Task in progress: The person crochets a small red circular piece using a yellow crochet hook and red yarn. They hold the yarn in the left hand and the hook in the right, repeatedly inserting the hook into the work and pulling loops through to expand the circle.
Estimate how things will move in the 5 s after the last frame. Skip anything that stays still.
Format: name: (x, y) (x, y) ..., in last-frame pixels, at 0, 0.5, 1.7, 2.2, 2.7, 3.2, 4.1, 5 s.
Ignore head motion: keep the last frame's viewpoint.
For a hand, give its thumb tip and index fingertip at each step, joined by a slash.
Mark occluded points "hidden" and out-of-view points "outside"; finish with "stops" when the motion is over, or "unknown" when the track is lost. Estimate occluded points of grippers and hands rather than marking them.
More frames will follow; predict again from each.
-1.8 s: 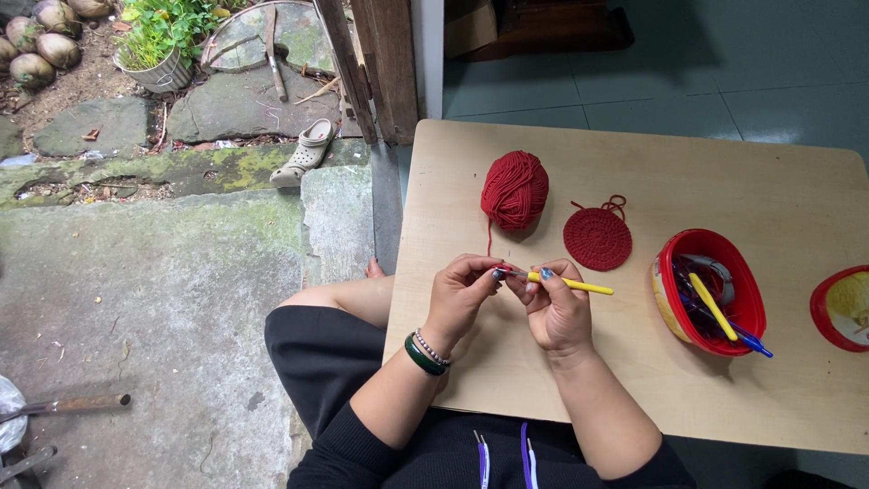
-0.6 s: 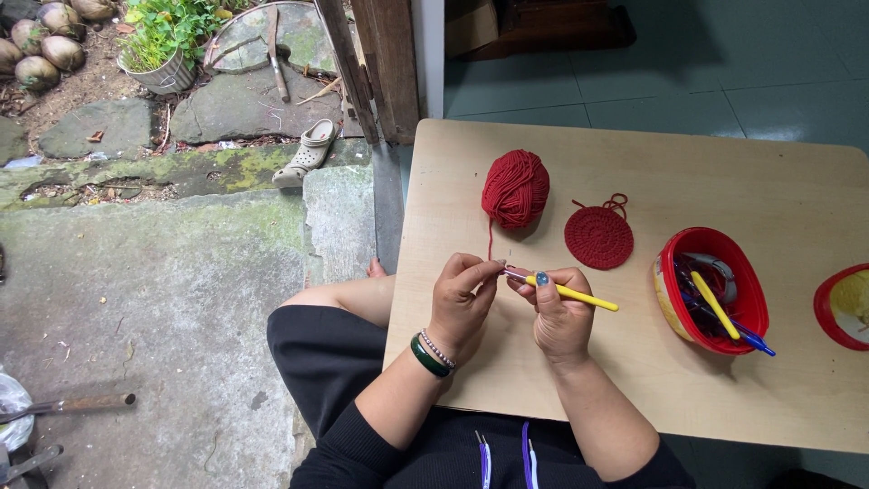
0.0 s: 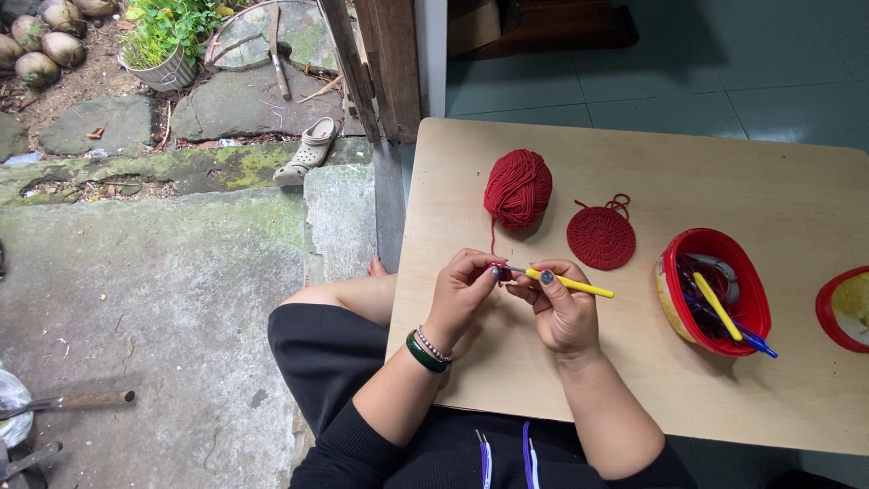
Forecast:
yellow crochet hook: (563, 281) (572, 284) (579, 287) (586, 290) (590, 286) (567, 278) stops
left hand: (496, 269)/(499, 259) (502, 274)/(504, 258) (504, 278)/(507, 278) (508, 283)/(511, 281) (514, 286)/(515, 268) (519, 291)/(513, 267) (514, 290)/(507, 280) (507, 277)/(510, 274)
right hand: (545, 273)/(538, 267) (547, 283)/(543, 272) (555, 290)/(548, 280) (561, 296)/(555, 285) (566, 292)/(557, 283) (547, 274)/(539, 272) (549, 267)/(542, 265) (552, 266)/(545, 264)

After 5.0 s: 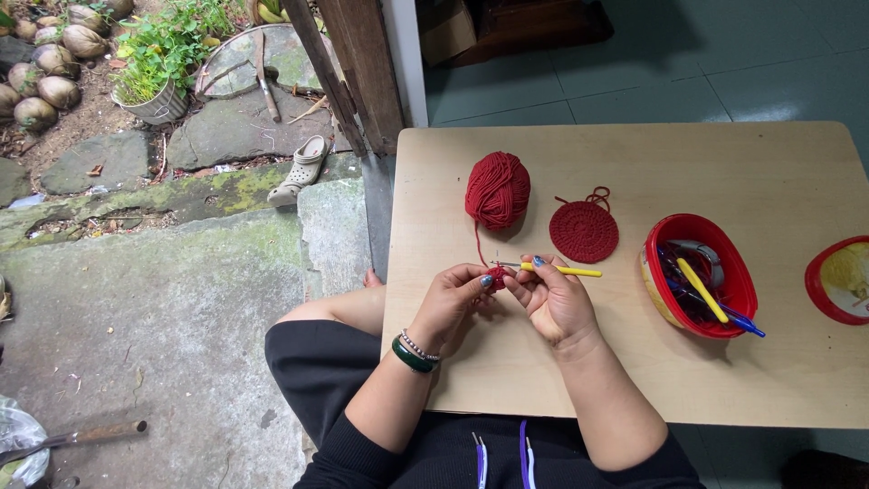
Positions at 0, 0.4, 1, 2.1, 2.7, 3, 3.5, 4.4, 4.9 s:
small red crochet piece in progress: (497, 277) (497, 278) (488, 277) (510, 296) (504, 284) (488, 284) (492, 281) (506, 284) (518, 304)
left hand: (491, 277)/(495, 274) (492, 281)/(493, 268) (493, 282)/(486, 254) (493, 280)/(492, 278) (485, 279)/(493, 264) (497, 288)/(492, 281) (495, 284)/(488, 267) (491, 289)/(494, 261) (493, 288)/(497, 292)
right hand: (537, 262)/(530, 261) (538, 262)/(528, 260) (533, 265)/(525, 264) (547, 269)/(533, 270) (542, 263)/(531, 264) (527, 266)/(517, 265) (520, 271)/(518, 266) (533, 266)/(524, 265) (553, 280)/(546, 281)

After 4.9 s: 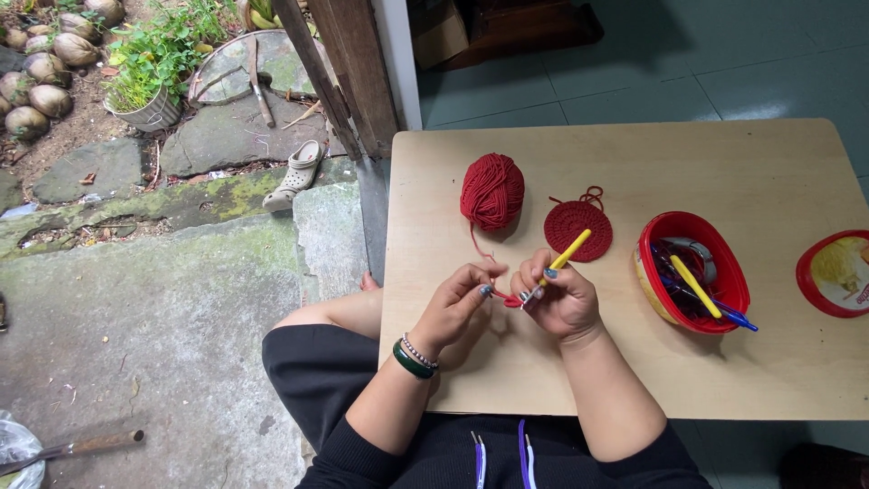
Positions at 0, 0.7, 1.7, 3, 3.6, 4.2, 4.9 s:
yellow crochet hook: (559, 261) (561, 264) (563, 258) (551, 255) (542, 263) (534, 269) (545, 266)
small red crochet piece in progress: (513, 300) (524, 306) (515, 291) (501, 285) (493, 281) (486, 285) (495, 258)
left hand: (487, 285)/(492, 289) (481, 302)/(474, 317) (461, 282)/(463, 269) (496, 299)/(491, 277) (490, 281)/(491, 269) (483, 282)/(481, 274) (446, 257)/(448, 247)
right hand: (546, 275)/(540, 277) (540, 277)/(532, 284) (544, 259)/(536, 267) (532, 252)/(525, 260) (518, 259)/(511, 260) (506, 265)/(505, 264) (527, 257)/(520, 254)

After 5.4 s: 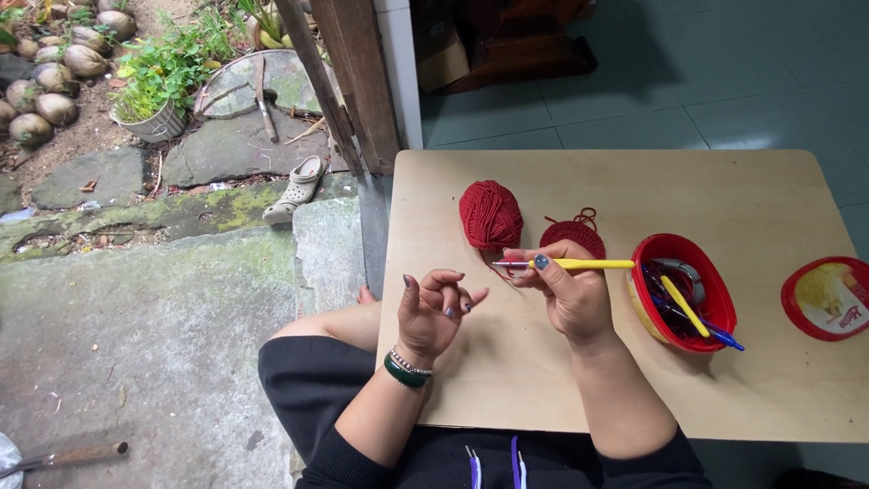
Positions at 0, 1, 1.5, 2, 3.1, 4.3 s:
yellow crochet hook: (568, 264) (567, 248) (598, 313) (611, 321) (612, 318) (560, 312)
small red crochet piece in progress: (515, 261) (517, 257) (541, 328) (554, 336) (550, 324) (506, 316)
left hand: (403, 275)/(459, 275) (448, 348)/(516, 272) (449, 346)/(490, 234) (526, 360)/(523, 238) (450, 285)/(539, 215) (503, 321)/(490, 252)
right hand: (536, 255)/(526, 254) (533, 237)/(522, 228) (569, 313)/(558, 307) (584, 321)/(572, 315) (577, 310)/(569, 302) (542, 308)/(532, 301)

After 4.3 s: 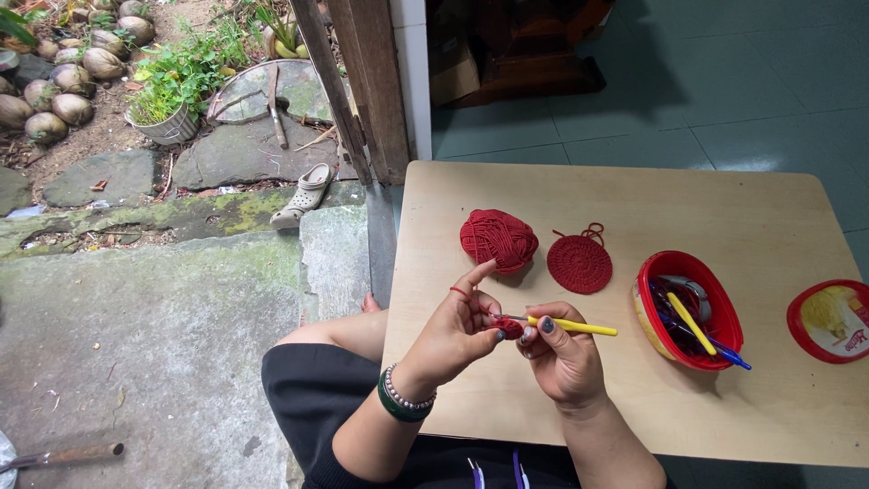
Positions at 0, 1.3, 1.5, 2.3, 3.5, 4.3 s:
yellow crochet hook: (562, 325) (569, 333) (562, 344) (562, 332) (565, 328) (541, 311)
small red crochet piece in progress: (508, 327) (498, 318) (498, 318) (495, 316) (504, 316) (491, 312)
left hand: (505, 332)/(495, 262) (489, 323)/(488, 273) (504, 336)/(486, 272) (498, 318)/(483, 266) (504, 319)/(500, 274) (491, 325)/(484, 273)
right hand: (544, 320)/(534, 313) (542, 323)/(532, 313) (530, 333)/(527, 317) (535, 323)/(526, 314) (543, 317)/(531, 306) (524, 307)/(518, 298)

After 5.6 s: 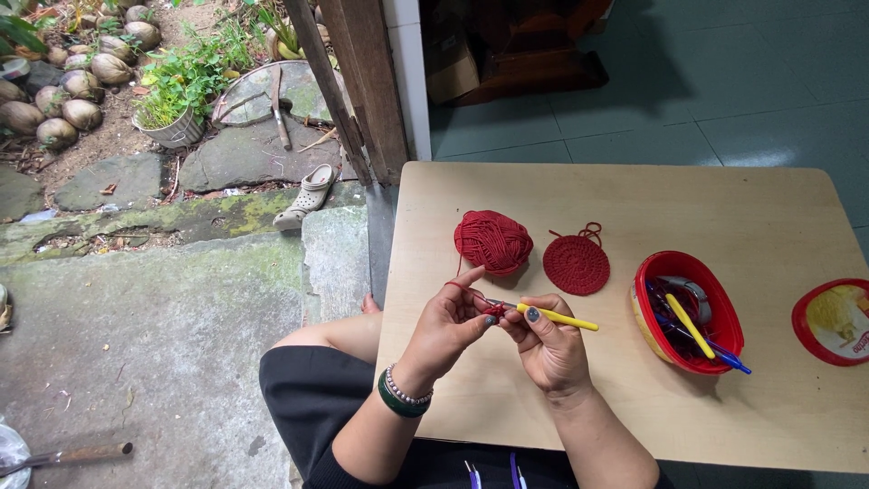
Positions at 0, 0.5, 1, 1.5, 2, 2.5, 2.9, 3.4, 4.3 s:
left hand: (495, 321)/(482, 266) (489, 326)/(472, 254) (492, 328)/(471, 256) (493, 321)/(478, 259) (492, 321)/(475, 259) (491, 324)/(472, 252) (491, 324)/(469, 252) (488, 324)/(461, 249) (501, 314)/(463, 265)

